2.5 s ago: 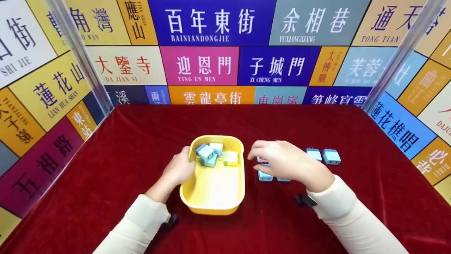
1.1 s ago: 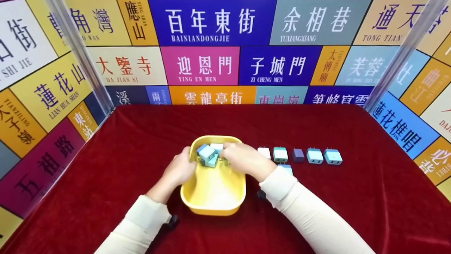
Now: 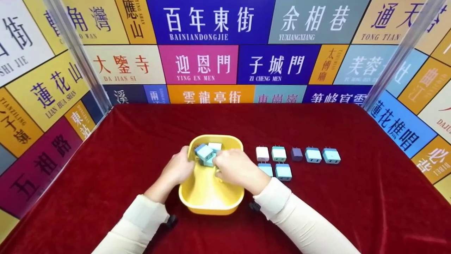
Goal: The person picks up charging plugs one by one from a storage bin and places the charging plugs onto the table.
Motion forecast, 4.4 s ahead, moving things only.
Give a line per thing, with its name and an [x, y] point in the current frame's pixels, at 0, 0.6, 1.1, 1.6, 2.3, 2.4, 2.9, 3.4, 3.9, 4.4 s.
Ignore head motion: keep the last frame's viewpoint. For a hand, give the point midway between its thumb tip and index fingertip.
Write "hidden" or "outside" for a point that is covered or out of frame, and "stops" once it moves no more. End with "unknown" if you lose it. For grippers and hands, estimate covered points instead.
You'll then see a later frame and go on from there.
yellow charging plug: hidden [218, 177] [218, 177] [219, 168] [244, 158] [249, 158] [271, 157] [292, 159] [299, 166] [299, 170]
right hand: [223, 168] [225, 173] [223, 173] [221, 164] [244, 155] [249, 154] [272, 155] [295, 157] [305, 164] [303, 168]

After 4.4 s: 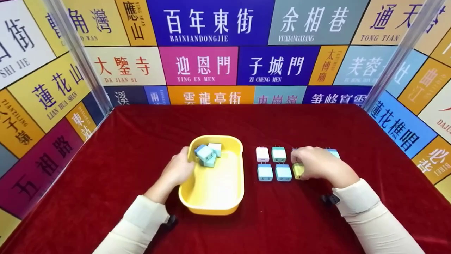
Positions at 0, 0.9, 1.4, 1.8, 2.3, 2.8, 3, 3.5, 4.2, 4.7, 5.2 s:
right hand: [303, 168] [303, 171] [303, 171] [303, 171] [302, 171] [305, 170] [306, 161] [308, 155] [298, 153] [280, 155] [256, 148]

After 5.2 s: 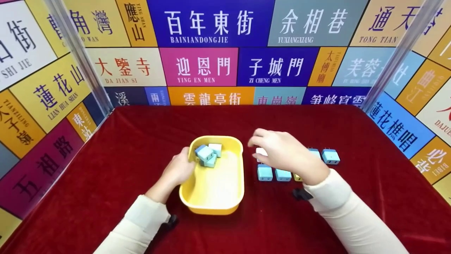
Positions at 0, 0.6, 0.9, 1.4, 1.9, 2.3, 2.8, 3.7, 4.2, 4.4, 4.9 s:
blue charging plug: [204, 152] [204, 152] [204, 152] [202, 156] [203, 160] [205, 162] [215, 168] [240, 162] [266, 159] [276, 158] [295, 158]
right hand: [256, 149] [226, 149] [215, 151] [205, 152] [205, 151] [209, 155] [219, 167] [240, 159] [266, 156] [276, 155] [295, 155]

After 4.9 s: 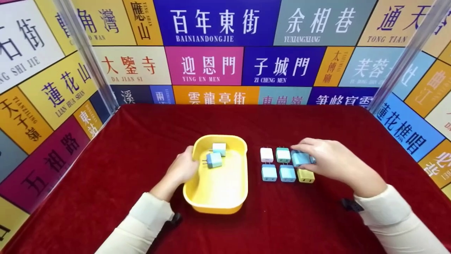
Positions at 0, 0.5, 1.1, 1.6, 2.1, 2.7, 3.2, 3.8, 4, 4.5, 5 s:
blue charging plug: [300, 159] [327, 158] [338, 160] [331, 169] [325, 173] stops
right hand: [300, 155] [327, 155] [338, 158] [331, 167] [325, 172] [322, 174] [323, 173] [326, 170] [326, 167] [327, 159] [302, 152]

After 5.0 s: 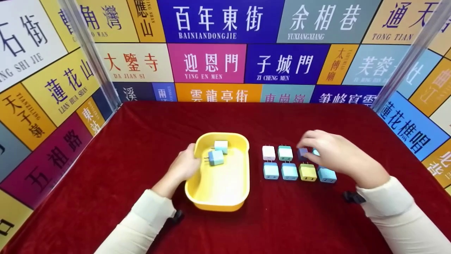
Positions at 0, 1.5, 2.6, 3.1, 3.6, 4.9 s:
blue charging plug: [216, 157] [215, 158] [219, 171] [221, 179] [225, 173] [291, 162]
right hand: [305, 150] [221, 160] [223, 166] [224, 176] [226, 171] [293, 159]

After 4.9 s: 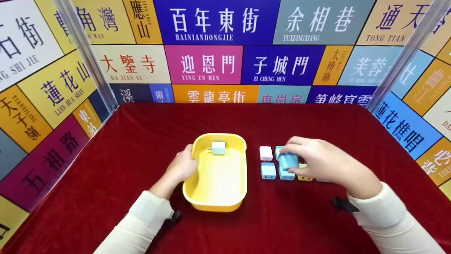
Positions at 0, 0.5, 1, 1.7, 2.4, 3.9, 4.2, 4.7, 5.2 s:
blue charging plug: [288, 162] [323, 161] [337, 160] [343, 168] [341, 174] stops
right hand: [290, 159] [321, 159] [335, 158] [342, 167] [340, 172] [341, 172] [343, 168] [337, 157] [316, 157]

